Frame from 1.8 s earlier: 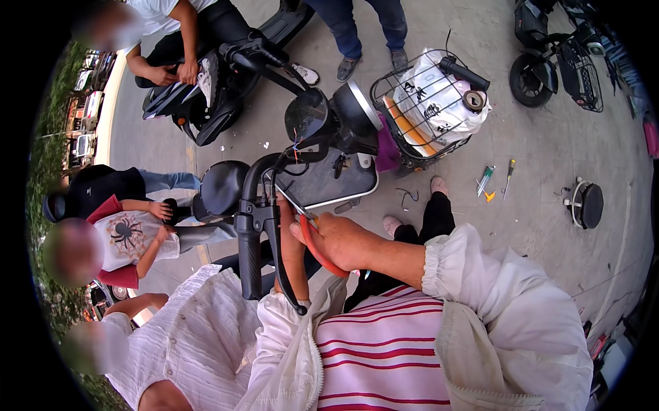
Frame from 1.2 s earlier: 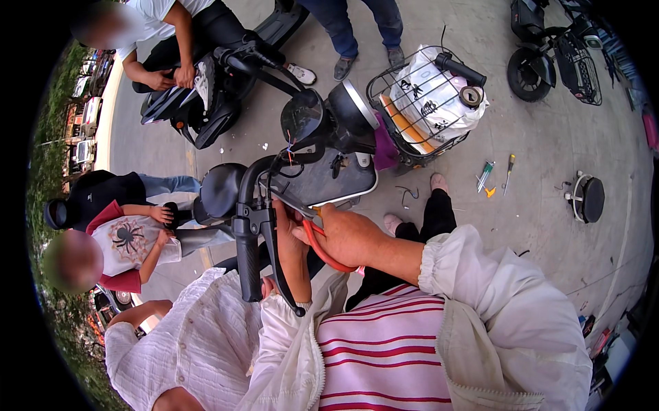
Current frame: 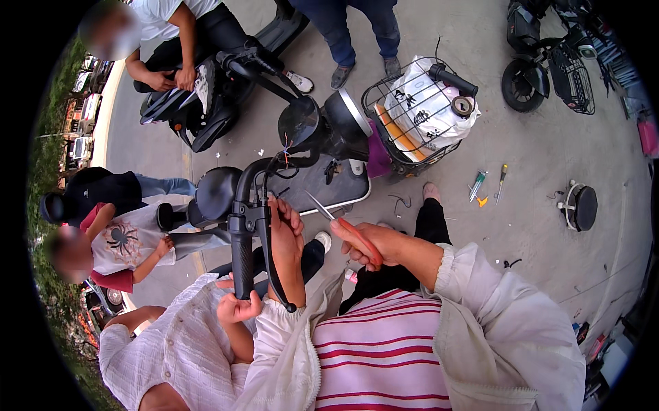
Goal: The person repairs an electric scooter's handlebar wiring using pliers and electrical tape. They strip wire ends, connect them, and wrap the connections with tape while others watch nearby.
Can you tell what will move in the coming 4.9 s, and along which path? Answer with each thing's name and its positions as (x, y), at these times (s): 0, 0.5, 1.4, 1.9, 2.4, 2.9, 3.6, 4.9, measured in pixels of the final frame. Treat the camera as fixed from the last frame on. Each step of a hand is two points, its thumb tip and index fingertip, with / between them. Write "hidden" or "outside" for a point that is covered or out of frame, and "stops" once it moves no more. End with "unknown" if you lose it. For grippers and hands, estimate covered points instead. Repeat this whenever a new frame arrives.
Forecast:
scissors with red and yellow handles: (342, 226) (344, 229) (306, 228) (309, 230) (315, 232) (303, 231) (304, 226) (437, 148)
left hand: (271, 196)/(281, 210) (277, 202)/(285, 207) (279, 201)/(286, 203) (273, 196)/(281, 212) (274, 199)/(279, 212) (276, 199)/(284, 204) (274, 196)/(287, 196) (277, 198)/(283, 198)
right hand: (331, 223)/(347, 250) (336, 242)/(355, 238) (296, 236)/(319, 234) (301, 218)/(313, 253) (311, 208)/(314, 253) (290, 229)/(311, 241) (294, 234)/(322, 233) (425, 155)/(443, 149)

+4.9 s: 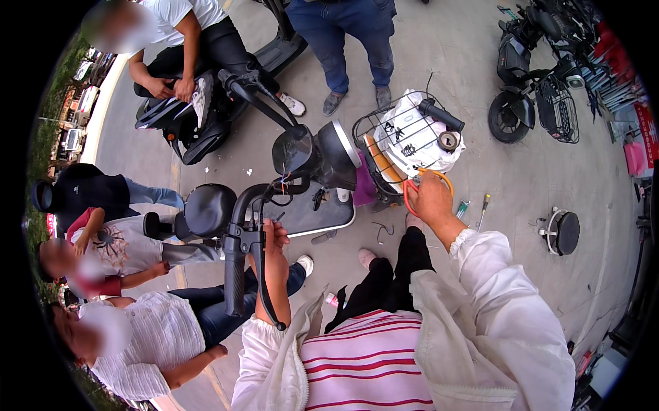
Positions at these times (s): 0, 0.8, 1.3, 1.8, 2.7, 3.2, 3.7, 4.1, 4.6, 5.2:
scissors with red and yellow handles: (420, 181) (417, 160) stops
thin black electrical wire: (270, 217) (276, 226) (277, 223) (278, 225) (271, 228) (278, 224) (284, 221) (284, 224) stops
left hand: (267, 222)/(273, 222) (274, 232)/(279, 230) (269, 232)/(274, 228) (272, 230)/(273, 225) (220, 246)/(232, 237) (278, 236)/(280, 221) (282, 225)/(283, 218) (283, 229)/(285, 227) (279, 224)/(280, 224) (279, 230)/(281, 225)
right hand: (408, 187)/(426, 182) (287, 234)/(291, 226) (326, 250)/(321, 234) (287, 223)/(284, 222) (288, 220)/(285, 222) (286, 222)/(288, 225) (291, 228)/(291, 227) (293, 229)/(293, 227) (292, 236)/(295, 233) (291, 229)/(293, 227)

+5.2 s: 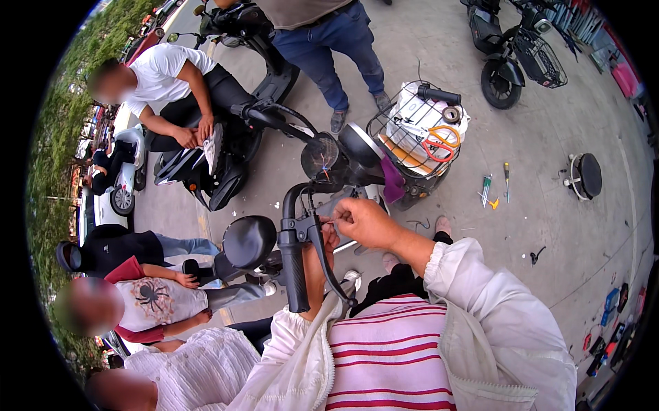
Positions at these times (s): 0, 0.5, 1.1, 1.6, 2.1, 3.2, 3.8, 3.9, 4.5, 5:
scissors with red and yellow handles: (433, 139) (433, 139) (433, 139) (433, 139) (433, 139) (437, 153) (391, 266) (385, 267) (378, 248) (372, 244)
right hand: (339, 219)/(340, 218) (340, 227)/(343, 221) (337, 221)/(337, 214) (337, 212)/(340, 213) (343, 216)/(344, 220) (437, 155)/(447, 150) (383, 277)/(407, 271) (374, 277)/(400, 271) (367, 261)/(399, 252) (365, 257)/(393, 243)

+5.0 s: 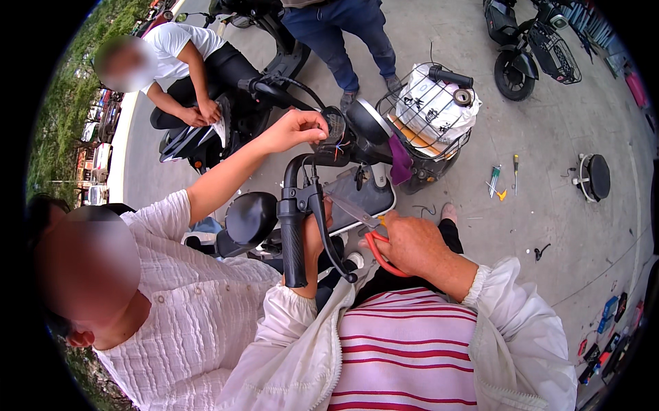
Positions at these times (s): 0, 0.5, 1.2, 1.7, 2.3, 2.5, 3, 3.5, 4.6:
scissors with red and yellow handles: (375, 230) (380, 231) (363, 196) (339, 205) (410, 173) (435, 190) (367, 254) stops
left hand: (329, 198)/(327, 205) (329, 203)/(329, 201) (330, 204)/(331, 207) (331, 215)/(334, 215) (320, 220)/(321, 216) (314, 218)/(320, 211) (316, 203)/(320, 203) stops
right hand: (367, 243)/(397, 230) (372, 232)/(392, 252) (351, 201)/(357, 196) (341, 214)/(345, 198) (396, 173)/(402, 170) (420, 184)/(422, 191) (352, 265)/(374, 265) (344, 263)/(370, 263) (343, 261)/(367, 267)

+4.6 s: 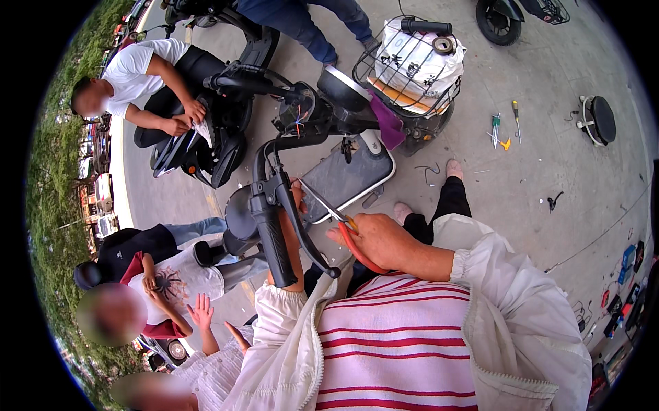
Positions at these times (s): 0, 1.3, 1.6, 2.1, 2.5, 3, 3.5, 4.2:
scissors with red and yellow handles: (345, 223) (335, 234) (332, 235) (373, 164) (349, 165) (356, 158) (420, 176) (391, 206)
left hand: (297, 183)/(300, 183) (302, 180)/(304, 179) (303, 179)/(304, 179) (304, 180)/(311, 180) (318, 184)/(327, 178) (332, 178)/(336, 180) (336, 185)/(341, 175) (328, 177)/(336, 172)
right hand: (332, 238)/(362, 240) (321, 233)/(338, 260) (323, 232)/(336, 260) (345, 183)/(356, 177) (322, 181)/(333, 173) (331, 179)/(341, 171) (400, 182)/(407, 177) (377, 218)/(397, 215)

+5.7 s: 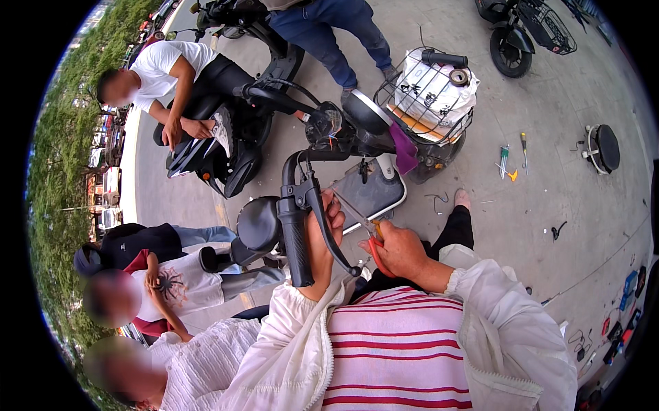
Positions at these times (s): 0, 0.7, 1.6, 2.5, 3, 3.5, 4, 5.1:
scissors with red and yellow handles: (372, 232) (369, 239) (388, 209) (358, 181) (359, 181) (355, 173) (352, 171) (355, 243)
thin black electrical wire: (329, 189) (332, 186) (329, 189) (323, 191) (322, 193) (319, 184) (318, 184) (313, 179)
left hand: (330, 192)/(326, 195) (329, 189)/(330, 191) (328, 193)/(327, 185) (324, 195)/(322, 183) (303, 195)/(314, 187) (312, 186)/(320, 183) (311, 185)/(313, 181) (301, 170)/(308, 177)
right hand: (363, 246)/(384, 235) (359, 245)/(371, 253) (363, 218)/(371, 221) (332, 194)/(342, 192) (332, 192)/(342, 190) (328, 187)/(340, 187) (323, 187)/(334, 184) (340, 248)/(358, 255)

